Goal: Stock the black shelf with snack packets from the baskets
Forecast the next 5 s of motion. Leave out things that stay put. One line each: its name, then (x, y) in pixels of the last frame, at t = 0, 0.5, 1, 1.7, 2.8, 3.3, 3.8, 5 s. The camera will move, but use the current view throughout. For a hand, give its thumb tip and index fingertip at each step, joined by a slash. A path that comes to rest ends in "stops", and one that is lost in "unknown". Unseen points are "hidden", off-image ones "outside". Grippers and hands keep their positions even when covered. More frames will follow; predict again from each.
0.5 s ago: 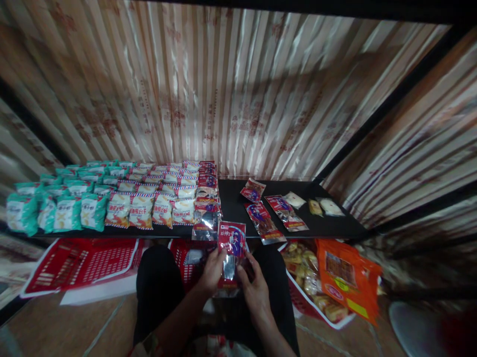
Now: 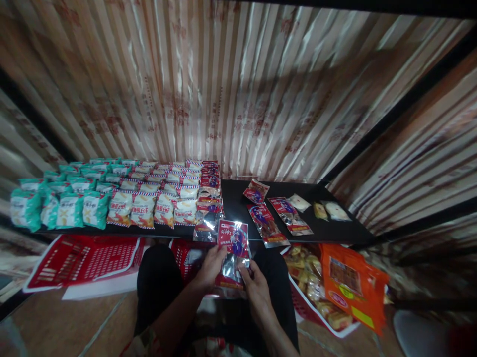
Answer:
red and clear snack packet: (233, 253) (235, 246) (229, 233) (225, 214) (215, 176) (213, 172) (212, 171) (211, 169)
left hand: (226, 245)/(231, 250) (225, 247)/(224, 240) (219, 243)/(217, 231) (216, 226)/(219, 216) unknown
right hand: (240, 263)/(238, 263) (242, 247)/(242, 244) (236, 237)/(236, 235) (231, 218)/(231, 218) (222, 181)/(221, 181) (218, 176)/(218, 177) (216, 176)/(216, 175) (217, 175)/(216, 172)

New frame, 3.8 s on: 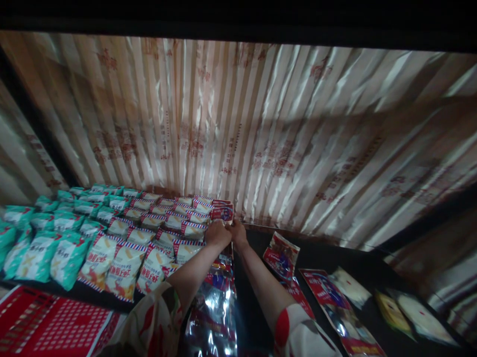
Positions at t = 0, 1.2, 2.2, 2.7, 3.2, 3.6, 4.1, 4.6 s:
left hand: (226, 228)/(225, 227) (224, 226)/(226, 226) (234, 249)/(235, 234) (230, 240)/(226, 229) (228, 234)/(223, 227) (227, 233)/(220, 227) (228, 235)/(219, 228) (224, 244)/(219, 229)
right hand: (226, 224)/(226, 222) (227, 222)/(226, 217) (225, 221)/(222, 213) (221, 216)/(220, 215) (218, 216)/(218, 216) (216, 217)/(214, 210) (214, 221)/(213, 211) (210, 222)/(212, 212)

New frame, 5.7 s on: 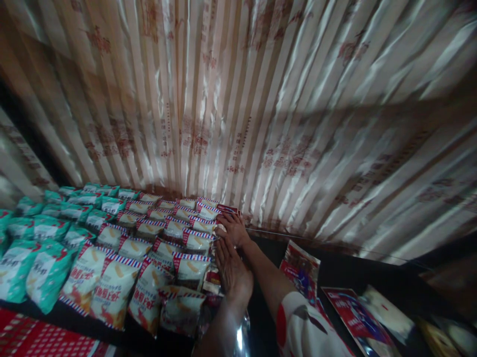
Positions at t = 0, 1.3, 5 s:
left hand: (234, 261)/(226, 240) (238, 266)/(231, 240) outside
right hand: (216, 230)/(217, 218) (224, 223)/(224, 215) outside

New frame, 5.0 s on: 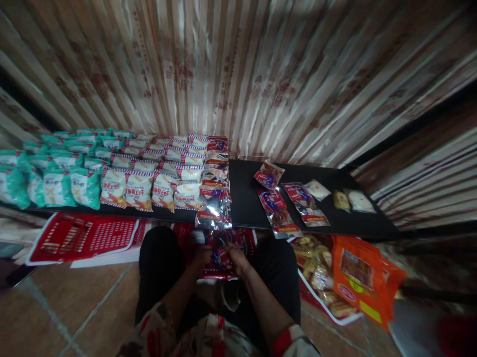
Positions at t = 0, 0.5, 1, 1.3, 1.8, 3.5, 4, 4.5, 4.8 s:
red and clear snack packet: (220, 254) (224, 253) (229, 258) (229, 264) (228, 261) (255, 257) (255, 256) (252, 245) (241, 253)
left hand: (214, 252)/(214, 251) (216, 256)/(218, 251) (216, 268)/(220, 251) (219, 267)/(226, 255) (223, 251)/(224, 257) (250, 220)/(245, 225) (250, 223)/(250, 231) (253, 233)/(255, 230) (243, 230)/(242, 227)
right hand: (222, 244)/(221, 243) (227, 248)/(226, 243) (236, 250)/(241, 239) (238, 254)/(236, 250) (244, 264)/(240, 265) (265, 261)/(255, 245) (257, 259)/(252, 241) (248, 253)/(249, 232) (248, 249)/(247, 232)

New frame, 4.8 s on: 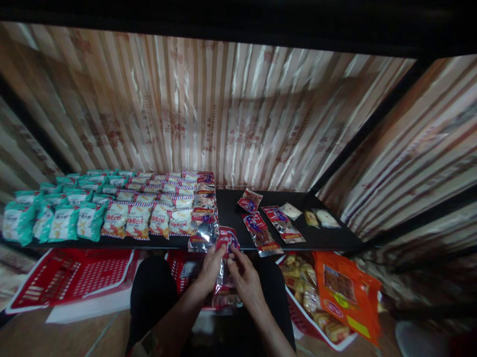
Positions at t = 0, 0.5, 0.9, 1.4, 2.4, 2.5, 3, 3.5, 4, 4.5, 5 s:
red and clear snack packet: (226, 266) (223, 272) (217, 259) (209, 243) (204, 226) (204, 226) (202, 224) (203, 222) (205, 219) stops
left hand: (226, 244)/(227, 244) (220, 247)/(223, 248) (212, 257)/(217, 252) (206, 252)/(204, 249) (198, 244)/(194, 236) unknown
right hand: (230, 259)/(230, 247) (233, 246)/(231, 246) (227, 235)/(225, 236) (218, 221)/(216, 221) (210, 209)/(211, 210) (210, 208)/(211, 209) (210, 207)/(212, 207) (210, 207)/(213, 207) (212, 207)/(213, 208) (209, 207)/(212, 200) (198, 209)/(197, 206)

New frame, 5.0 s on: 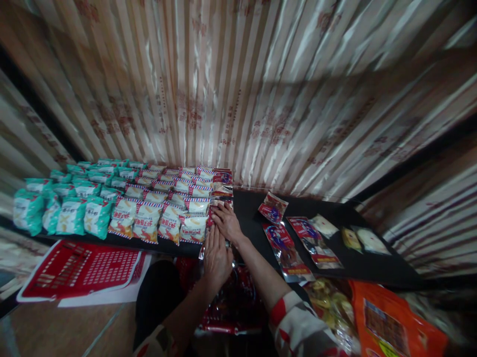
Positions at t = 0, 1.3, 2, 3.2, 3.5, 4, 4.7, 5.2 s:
right hand: (213, 216)/(212, 210) (215, 218)/(214, 210) (217, 217)/(214, 210) (217, 217)/(214, 210) (216, 217)/(214, 209) (218, 216)/(216, 209) (225, 223)/(221, 218) (229, 230)/(224, 223)

